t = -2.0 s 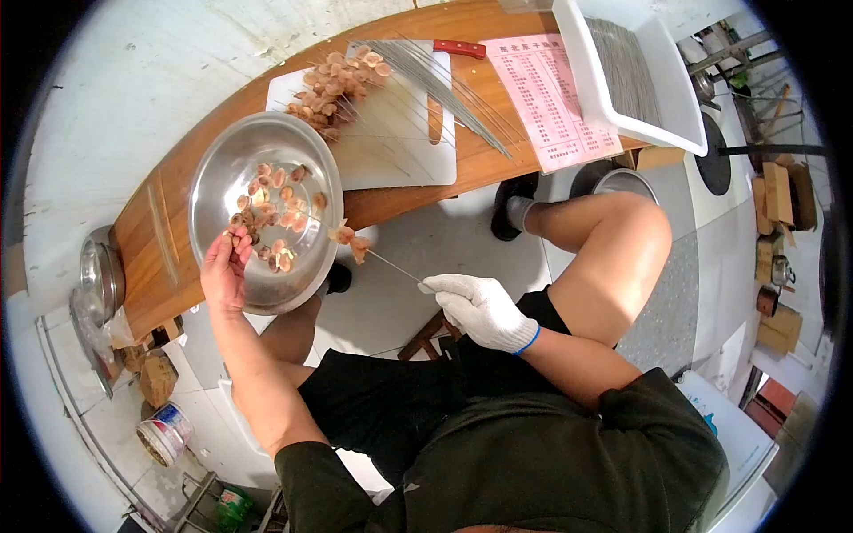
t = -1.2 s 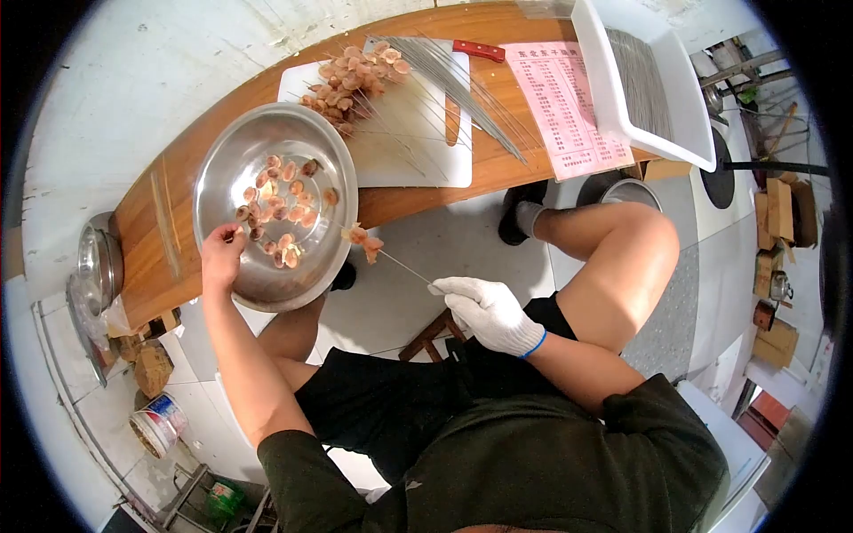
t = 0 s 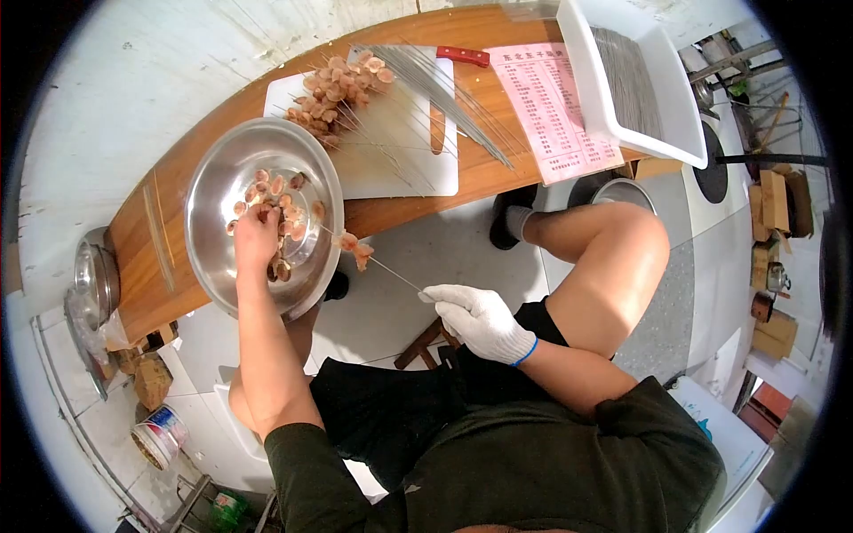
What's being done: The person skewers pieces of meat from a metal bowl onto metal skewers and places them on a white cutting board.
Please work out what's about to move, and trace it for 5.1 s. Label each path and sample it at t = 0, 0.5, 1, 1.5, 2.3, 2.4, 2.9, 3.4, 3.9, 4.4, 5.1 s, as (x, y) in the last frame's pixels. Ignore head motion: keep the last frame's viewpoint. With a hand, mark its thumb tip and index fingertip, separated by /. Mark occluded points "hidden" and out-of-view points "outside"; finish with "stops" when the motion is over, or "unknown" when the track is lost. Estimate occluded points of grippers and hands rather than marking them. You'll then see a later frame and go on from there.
left hand: (275, 210)/(270, 212) (223, 207)/(224, 205) (233, 202)/(233, 198) (263, 263)/(251, 260) (273, 261)/(265, 265) (275, 275)/(266, 275) (257, 256)/(252, 245) (240, 247)/(239, 244) (203, 239)/(203, 238) (247, 230)/(236, 228) (235, 237)/(238, 226)

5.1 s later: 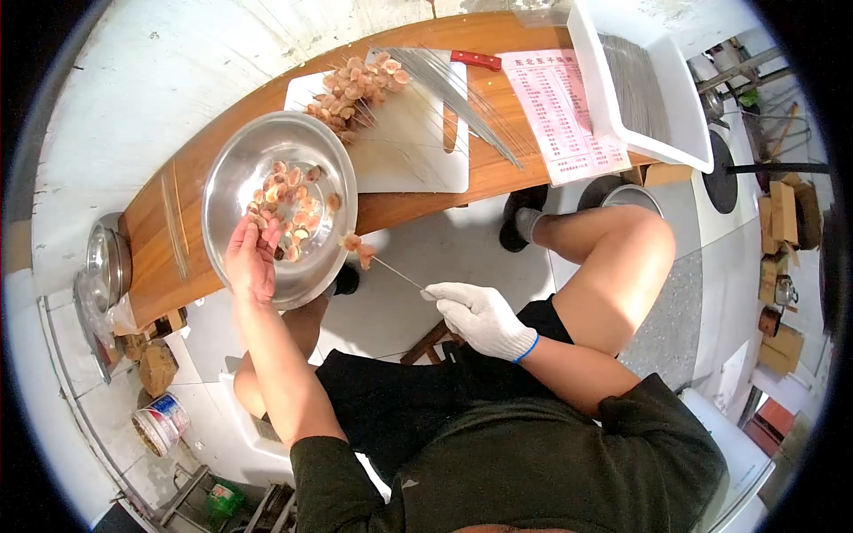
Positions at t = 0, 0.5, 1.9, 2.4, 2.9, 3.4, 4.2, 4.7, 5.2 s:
metal skewer with meat pieces: (373, 257) (372, 288) (373, 301) (374, 297) (367, 309) stops
small round meat slice: (257, 220) (267, 237) (268, 249) (242, 262) (257, 266) (265, 261) stops
left hand: (251, 222)/(254, 212) (254, 245)/(261, 232) (253, 253)/(262, 242) (233, 269)/(240, 258) (250, 272)/(258, 259) (255, 267)/(264, 254) (250, 266)/(259, 251) (258, 266)/(262, 250) (259, 271)/(261, 252)
right hand: (442, 307)/(429, 297) (447, 330)/(433, 318) (450, 336)/(435, 323) stops

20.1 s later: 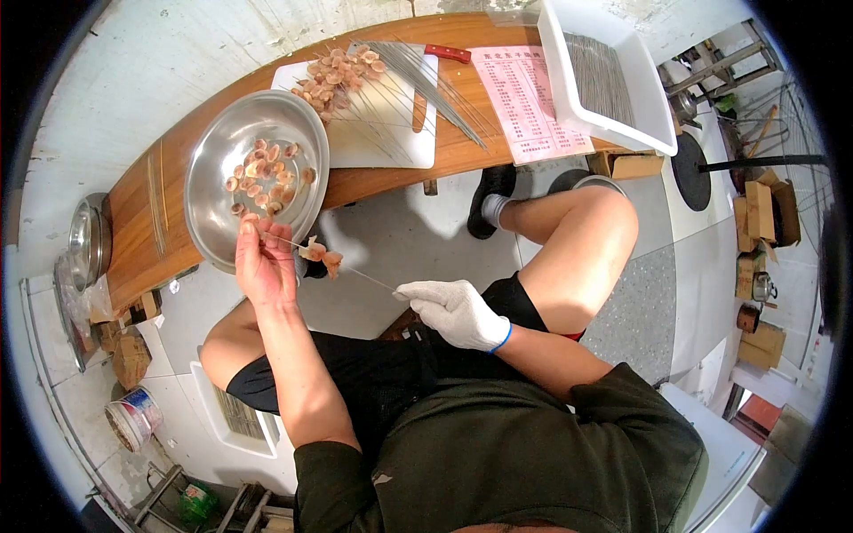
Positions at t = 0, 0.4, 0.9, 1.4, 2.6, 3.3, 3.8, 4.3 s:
small round meat slice: (251, 221) (255, 220) (262, 218) (256, 216) (268, 216) (282, 215) (296, 216) (308, 217)
left hand: (244, 228)/(250, 216) (248, 228)/(256, 215) (258, 226)/(266, 214) (247, 227)/(256, 211) (260, 225)/(272, 216) (273, 220)/(288, 215) (284, 219)/(301, 211) (297, 218)/(312, 211)

